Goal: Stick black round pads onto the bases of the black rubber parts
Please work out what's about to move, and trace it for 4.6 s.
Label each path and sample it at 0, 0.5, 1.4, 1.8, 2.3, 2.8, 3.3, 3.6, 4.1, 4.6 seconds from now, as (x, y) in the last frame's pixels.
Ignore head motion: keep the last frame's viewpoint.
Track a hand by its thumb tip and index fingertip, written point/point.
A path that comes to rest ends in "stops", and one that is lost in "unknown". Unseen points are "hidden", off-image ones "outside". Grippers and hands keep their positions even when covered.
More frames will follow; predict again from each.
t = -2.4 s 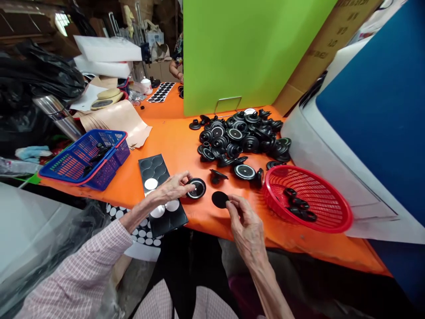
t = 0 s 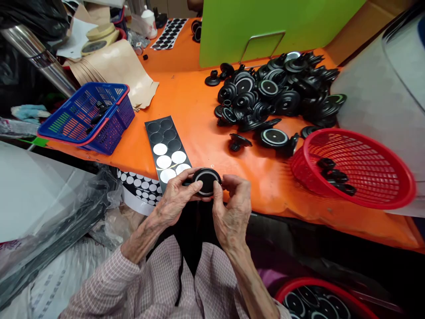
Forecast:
black rubber part: (207, 182) (222, 153) (204, 166) stops
black round pad: (207, 183) (223, 152) hidden hidden hidden hidden hidden hidden hidden hidden
black rubber part: (274, 138) (274, 138) (274, 138) (274, 138) (274, 138) (280, 137) (262, 134) (229, 165) (226, 173) (226, 173)
black round pad: hidden hidden hidden (179, 153) (198, 157) (265, 175) (267, 198) (260, 187) (231, 174) (230, 173)
sheet of black round pads: (169, 152) (167, 156) (168, 162) (168, 169) (161, 150) stops
left hand: (207, 183)/(207, 172) (180, 175)/(175, 161) (175, 158)/(176, 159) (170, 154)/(169, 157) (206, 152)/(196, 156) (283, 133)/(278, 124) (278, 132)/(271, 125) (244, 162)/(231, 156) (229, 181)/(230, 160) (230, 181)/(233, 164)
right hand: (218, 182)/(221, 181) (228, 160)/(234, 158) (183, 167)/(184, 154) (185, 157)/(180, 156) (206, 169)/(202, 157) (282, 179)/(270, 184) (280, 202)/(275, 195) (280, 185)/(271, 190) (248, 176)/(239, 178) (246, 175)/(239, 179)

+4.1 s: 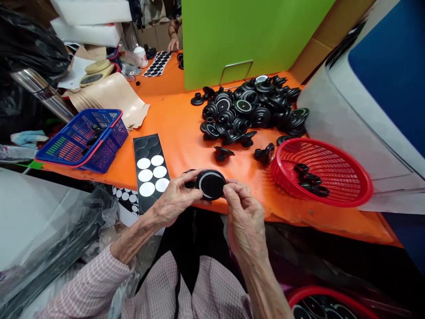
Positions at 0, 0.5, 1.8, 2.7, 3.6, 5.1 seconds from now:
black rubber part: (189, 177) (189, 177) (180, 170) (194, 158) hidden hidden
black rubber part: (211, 184) (211, 184) (218, 171) (209, 164) hidden hidden
black round pad: (213, 185) (212, 185) (217, 171) (209, 165) hidden hidden
black rubber part: (222, 154) (222, 154) (222, 154) (206, 153) hidden hidden
sheet of black round pads: (151, 172) (151, 172) (151, 172) (151, 172) (151, 172) (173, 197)
left hand: (210, 192)/(212, 172) (211, 192)/(214, 176) (191, 172)/(189, 161) (205, 165)/(215, 153) (150, 112)/(154, 111) (163, 183)/(160, 179)
right hand: (226, 186)/(221, 188) (225, 185)/(221, 189) (224, 165)/(231, 151) (211, 161)/(205, 151) (187, 117)/(185, 114) (192, 210)/(191, 218)

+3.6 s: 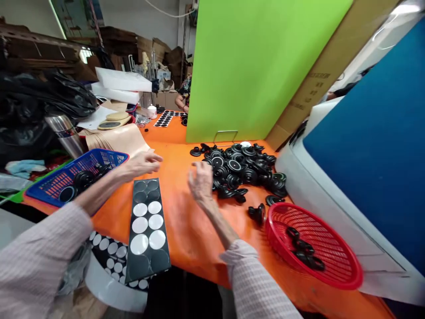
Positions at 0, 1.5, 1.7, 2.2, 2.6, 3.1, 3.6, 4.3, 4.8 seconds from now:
sheet of black round pads: (147, 228) (170, 259) (164, 259) (165, 247) (168, 233) (166, 247) stops
black rubber part: hidden (201, 203) (201, 203) (201, 203) (201, 203) (201, 203) (201, 208) (192, 223) (192, 241)
black round pad: hidden hidden hidden (169, 215) (182, 207) (192, 225) (220, 238) (223, 199) (204, 251)
left hand: (160, 164)/(162, 161) (160, 239)/(156, 230) (166, 219)/(161, 218) (164, 223)/(164, 218) (162, 212)/(160, 211) (192, 222)/(187, 227) (209, 209)/(198, 204) (194, 223)/(189, 215) (195, 247)/(194, 227)
right hand: (190, 170)/(188, 167) (190, 281)/(186, 291) (187, 281)/(183, 289) (168, 221)/(166, 212) (187, 209)/(183, 214) (198, 228)/(196, 227) (228, 242)/(226, 242) (228, 208)/(227, 207) (213, 251)/(215, 248)

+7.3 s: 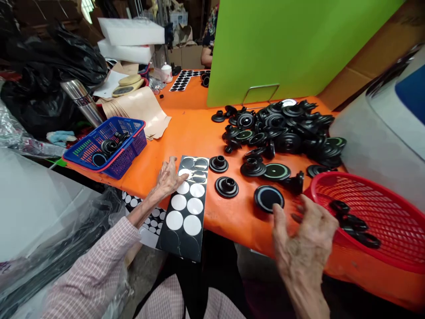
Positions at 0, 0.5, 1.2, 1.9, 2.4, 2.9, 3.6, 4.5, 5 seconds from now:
sheet of black round pads: (187, 206) (194, 217) (195, 205) (186, 217) (188, 213) (190, 209) (181, 227) hidden hidden
black round pad: hidden hidden (221, 184) (169, 200) (169, 192) (170, 186) (155, 200) (133, 240) (195, 232)
black round pad: hidden hidden hidden hidden (216, 173) (151, 207) (134, 220) (107, 272) (168, 257)
black round pad: hidden hidden hidden hidden hidden hidden (196, 180) (200, 220) (234, 220)
left hand: (189, 174)/(178, 161) (197, 174)/(197, 173) (198, 174)/(193, 176) (197, 180)/(202, 182) unknown
right hand: (269, 204)/(278, 194) (202, 191)/(205, 178) (224, 187)/(218, 179) (199, 180)/(199, 173) (227, 176)/(221, 180) (187, 201)/(182, 187) (203, 186)/(196, 185) (211, 231)/(203, 223) (241, 227)/(238, 220)

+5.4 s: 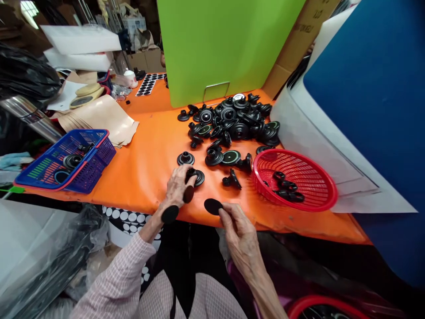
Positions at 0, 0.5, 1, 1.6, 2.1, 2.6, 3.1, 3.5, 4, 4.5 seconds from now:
black round pad: (188, 194) (159, 215) (156, 226) (156, 227) (159, 227) (161, 222) (184, 219) (198, 216) (198, 199) (198, 201)
black round pad: (170, 214) (137, 240) (132, 252) (133, 252) (136, 255) (140, 247) (157, 193) (142, 195) (132, 240) (133, 245)
black round pad: (213, 206) (209, 205) (192, 205) (189, 205) (187, 206) (182, 194) hidden hidden hidden hidden
black rubber part: (197, 178) (191, 195) (189, 203) (188, 204) (186, 205) (181, 194) (160, 170) (147, 155) stops
black rubber part: (185, 159) (185, 159) (185, 159) (185, 159) (185, 159) (185, 159) (185, 159) (189, 167) (186, 197) (187, 203)
left hand: (199, 177)/(196, 170) (189, 197)/(191, 190) (189, 210)/(192, 192) (187, 209)/(190, 196) (185, 205)/(185, 196) (181, 197)/(183, 190) (178, 155)/(174, 149) (184, 160)/(185, 160) (186, 197)/(191, 190) (187, 206)/(191, 192)
right hand: (221, 209)/(216, 210) (216, 203)/(217, 208) (201, 202)/(200, 208) (198, 204)/(198, 210) (196, 206)/(197, 209) (161, 222)/(152, 215) (195, 218)/(190, 217) (207, 214)/(208, 212) (203, 199)/(208, 202) (205, 199)/(208, 201)

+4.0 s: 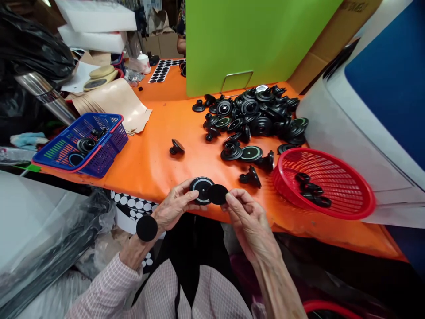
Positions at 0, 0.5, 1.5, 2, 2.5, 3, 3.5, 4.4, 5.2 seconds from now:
black round pad: (218, 194) (216, 196) (205, 199) (202, 199) (200, 176) (198, 158) hidden hidden hidden
black round pad: (147, 229) (148, 235) (149, 238) (150, 239) (155, 226) (199, 222) (221, 214) (214, 198) (207, 195)
black rubber part: (202, 191) (203, 197) (204, 199) (202, 198) (200, 176) (199, 157) (184, 149) stops
black rubber part: (231, 152) (231, 152) (231, 152) (231, 152) (231, 152) (231, 152) (220, 151) (206, 192) (206, 194)
left hand: (205, 191)/(209, 184) (205, 201)/(208, 187) (206, 204)/(210, 190) (203, 198)/(206, 188) unknown
right hand: (226, 195)/(228, 198) (226, 195)/(227, 198) (216, 197)/(214, 202) (212, 197)/(214, 200) (172, 223)/(160, 216) (215, 227)/(210, 230) (233, 214)/(227, 213) (223, 196)/(223, 200) (219, 195)/(215, 200)

